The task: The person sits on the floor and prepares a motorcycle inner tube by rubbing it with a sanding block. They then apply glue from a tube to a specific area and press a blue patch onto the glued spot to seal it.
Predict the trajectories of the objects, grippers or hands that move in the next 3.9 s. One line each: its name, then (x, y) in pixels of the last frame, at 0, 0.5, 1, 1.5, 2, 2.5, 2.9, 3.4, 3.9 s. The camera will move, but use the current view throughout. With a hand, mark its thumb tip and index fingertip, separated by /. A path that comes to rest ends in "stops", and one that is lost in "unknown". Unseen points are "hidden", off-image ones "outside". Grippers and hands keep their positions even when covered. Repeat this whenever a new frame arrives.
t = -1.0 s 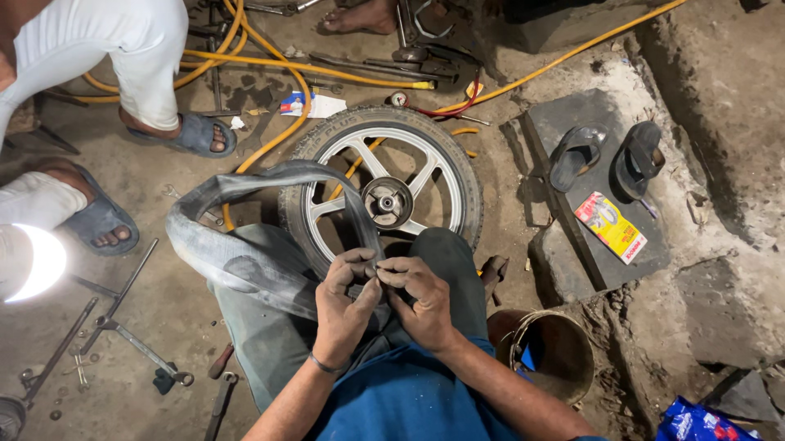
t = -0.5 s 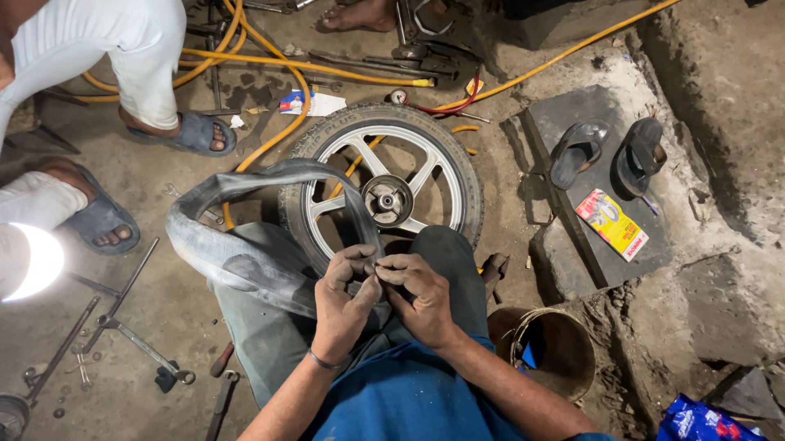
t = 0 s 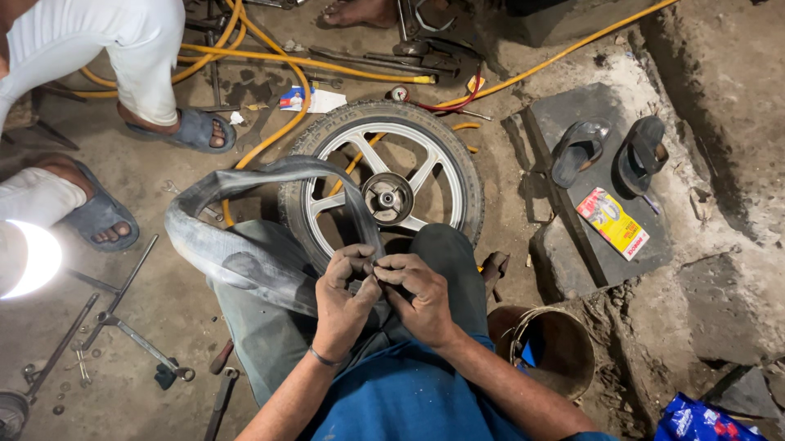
gray rubber inner tube: (239, 261) (239, 261) (239, 261) (239, 261) (239, 261) (222, 281) stops
small round tire patch: (372, 267) (376, 263) (380, 258) (388, 257) (352, 239) (252, 263) (237, 282) stops
blue patch backing film: hidden hidden (376, 261) (383, 259) (224, 325) (181, 426) stops
left hand: (373, 282)/(372, 274) (376, 276)/(373, 263) (376, 265)/(369, 260) (380, 265)/(374, 259) (228, 330)/(223, 328) (271, 303)/(205, 273) (272, 305)/(207, 274) (272, 306)/(208, 275) (231, 297)/(206, 274)
right hand: (383, 290)/(380, 276) (388, 270)/(384, 265) (390, 261)/(385, 255) (388, 251)/(385, 253) (360, 235)/(357, 239) (264, 270)/(264, 268) (249, 284)/(244, 282) (255, 292)/(248, 284) (249, 319)/(239, 283)

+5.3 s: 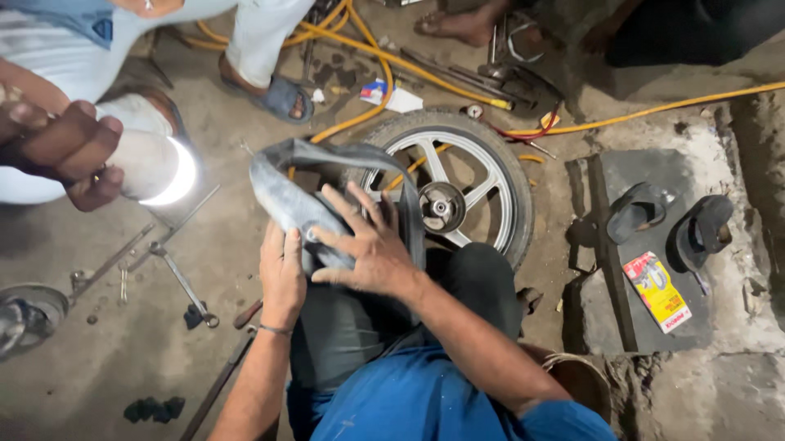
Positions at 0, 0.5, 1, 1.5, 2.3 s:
gray rubber inner tube: (304, 224) (310, 213) (315, 221) (303, 242) (301, 254)
dark brown hammer: (527, 301) (527, 301) (527, 301) (525, 296) (582, 399)
left hand: (297, 230)/(295, 209) (321, 221)/(309, 212) (312, 184)/(316, 181) (290, 194)/(290, 208) (274, 215)/(298, 209)
right hand: (322, 281)/(321, 234) (499, 260)/(510, 248) (610, 290)/(610, 293) (511, 301)/(533, 310) (560, 410)/(574, 418)

